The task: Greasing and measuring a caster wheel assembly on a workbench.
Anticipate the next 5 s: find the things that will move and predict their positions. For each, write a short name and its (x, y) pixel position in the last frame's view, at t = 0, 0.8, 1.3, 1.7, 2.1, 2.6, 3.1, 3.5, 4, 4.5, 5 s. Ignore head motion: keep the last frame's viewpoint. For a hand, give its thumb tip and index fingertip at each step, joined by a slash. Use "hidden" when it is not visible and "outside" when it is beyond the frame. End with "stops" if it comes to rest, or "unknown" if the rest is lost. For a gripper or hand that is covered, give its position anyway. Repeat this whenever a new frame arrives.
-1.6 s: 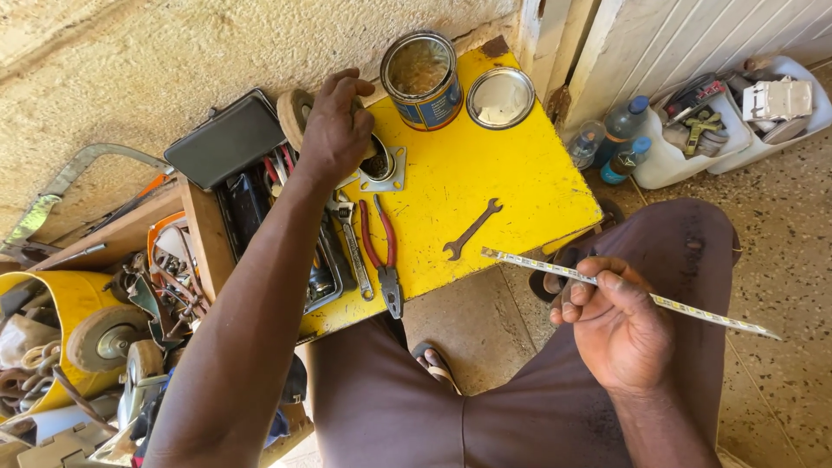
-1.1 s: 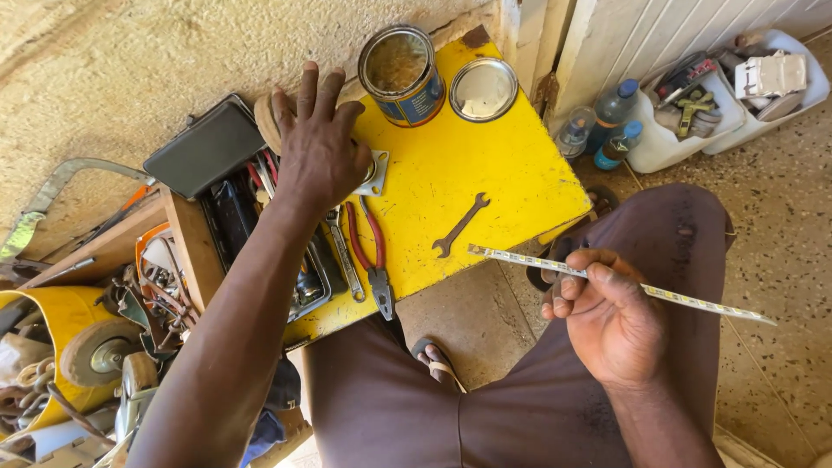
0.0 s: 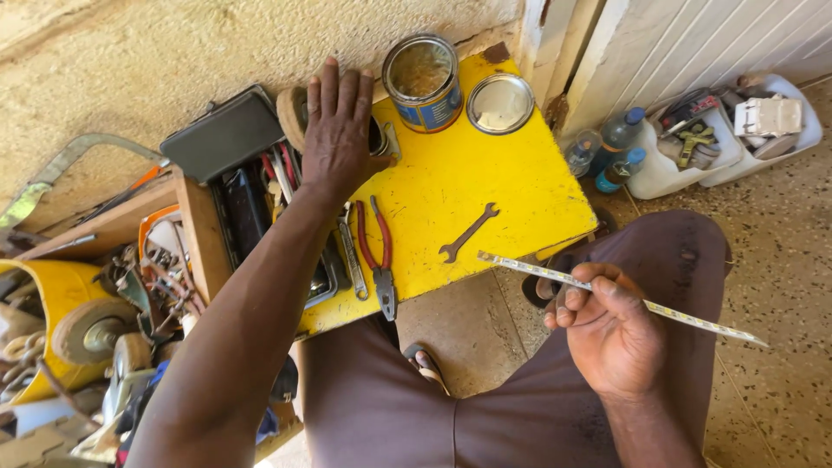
thin white measuring strip: (621, 298) (702, 286) (700, 256) (696, 171) (622, 121) (618, 134) (589, 181) (552, 166) (516, 28) (486, 37) (514, 21)
open blue grease tin: (422, 83) (422, 83) (415, 80) (426, 67) (447, 56) (461, 59) stops
swivel caster wheel: (378, 131) (338, 118) stops
left hand: (393, 160)/(365, 70) (467, 139)/(420, 101) (452, 115)/(366, 98) (454, 104)/(370, 77) (476, 97)/(392, 68) (452, 128)/(398, 96) (420, 310)/(417, 291) (382, 330)/(378, 302) (368, 347)/(366, 321) (368, 348)/(370, 322) (339, 351)/(342, 324)
right hand: (606, 289)/(583, 275) (665, 275)/(643, 254) (666, 235)/(645, 218) (662, 138)/(643, 124) (600, 93)/(583, 83) (603, 105)/(594, 91) (565, 155)/(538, 160) (540, 146)/(525, 137) (508, 25)/(512, 24) outside/(517, 20) outside/(557, 25)

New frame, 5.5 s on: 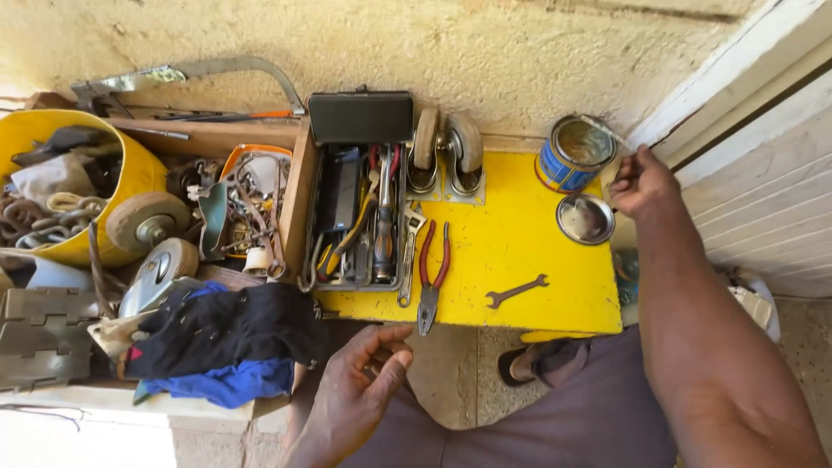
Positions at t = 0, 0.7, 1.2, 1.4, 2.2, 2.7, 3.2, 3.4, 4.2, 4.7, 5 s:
thin white measuring strip: (627, 146) (620, 138) (608, 124) stops
swivel caster wheel with brake: (159, 277) (159, 277) (159, 277) (159, 277) (189, 249) (198, 249) (73, 214) outside (490, 318) (573, 286) (539, 255)
left hand: (407, 358)/(411, 331) (404, 352)/(411, 329) (215, 259)/(197, 228) (159, 212)/(142, 176) (197, 252)/(179, 239) (247, 269)/(197, 234) (142, 236)/(57, 164) (46, 203)/outside (434, 293)/(468, 262) (492, 324)/(497, 298) (504, 302)/(500, 270)
right hand: (648, 144)/(640, 149) (650, 134)/(643, 157) (615, 205)/(604, 210) (574, 226)/(571, 220) (554, 241)/(549, 236) (552, 248)/(553, 242) (552, 254)/(554, 250) (537, 263)/(539, 257) (541, 312)/(512, 303) (606, 295)/(604, 288) (557, 263)/(565, 259)

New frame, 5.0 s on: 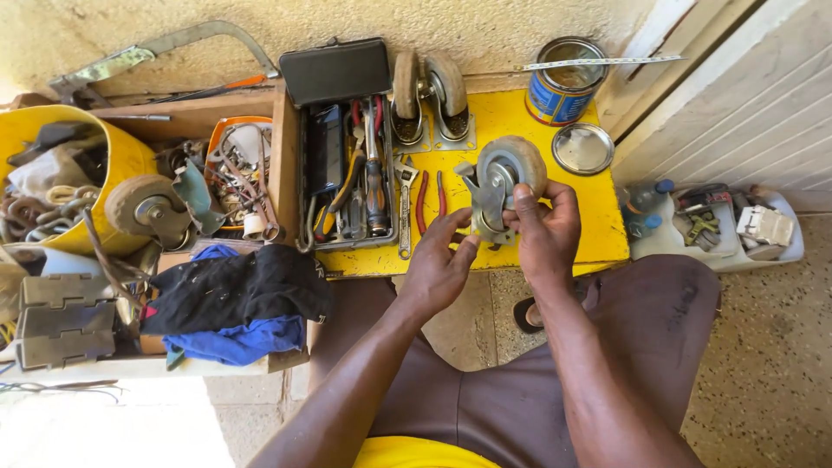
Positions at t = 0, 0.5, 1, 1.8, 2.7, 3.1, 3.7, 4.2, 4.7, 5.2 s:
swivel caster wheel with brake: (504, 186) (475, 158) (478, 174) (477, 173) (494, 185) (497, 203) (471, 203) (468, 192) (469, 198) (477, 205)
small open-ended spanner: (511, 222) (511, 222) (510, 227) (525, 227) (536, 245) (543, 247) (515, 206) (519, 210) (520, 217) (523, 200)
red-handled pliers: (430, 207) (430, 207) (430, 207) (430, 207) (430, 207) (430, 207) (418, 202) (430, 211) (425, 235) (413, 174)
left hand: (475, 237)/(471, 208) (473, 205)/(460, 166) (457, 196)/(467, 168) (446, 167)/(452, 154) (502, 194)/(487, 164) (504, 235)/(477, 187) (434, 239)/(421, 228) (438, 235)/(426, 232) (419, 204)/(420, 231) (407, 161)/(426, 170)
right hand: (522, 190)/(533, 187) (479, 180)/(490, 167) (525, 216)/(522, 200) (526, 235)/(525, 213) (536, 259)/(538, 254) (543, 244)/(546, 233) (477, 204)/(499, 169) (488, 210)/(495, 198) (493, 219)/(498, 201) (496, 198)/(499, 191)

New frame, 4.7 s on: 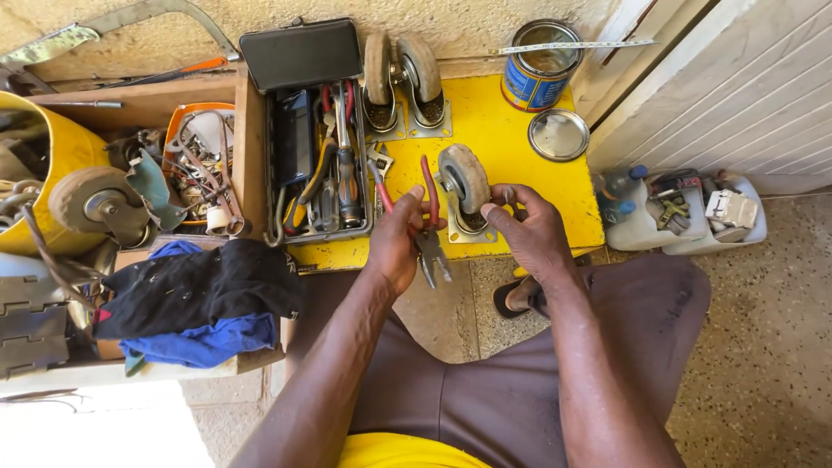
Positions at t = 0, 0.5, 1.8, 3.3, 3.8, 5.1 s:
swivel caster wheel with brake: (465, 190) (475, 197) (482, 194) (483, 202) (472, 213) (465, 218)
small open-ended spanner: (516, 211) (521, 193) (511, 195) (535, 181) (512, 177) (503, 182)
red-handled pliers: (420, 227) (412, 163) (455, 112) (478, 118) stops
left hand: (414, 195)/(415, 224) (405, 149)/(425, 160) (476, 127)/(481, 86) (508, 130)/(494, 102) stops
right hand: (489, 212)/(494, 194) (495, 190)/(496, 184) (486, 200)/(498, 168) (544, 175)/(536, 176) (529, 163)/(515, 176) (523, 181)/(533, 195)

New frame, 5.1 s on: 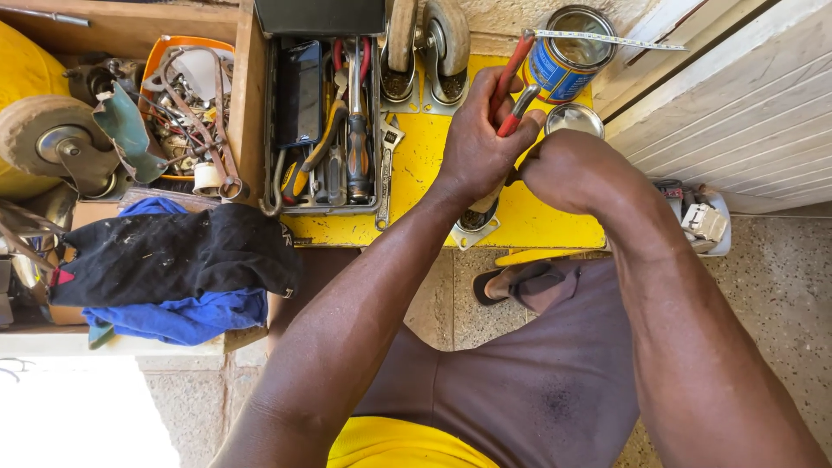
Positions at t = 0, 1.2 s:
small open-ended spanner: (516, 175) (497, 218)
red-handled pliers: (512, 96) (493, 108)
left hand: (537, 119)/(522, 86) (529, 107)/(503, 87)
right hand: (539, 177)/(546, 193) (489, 232)/(505, 195)

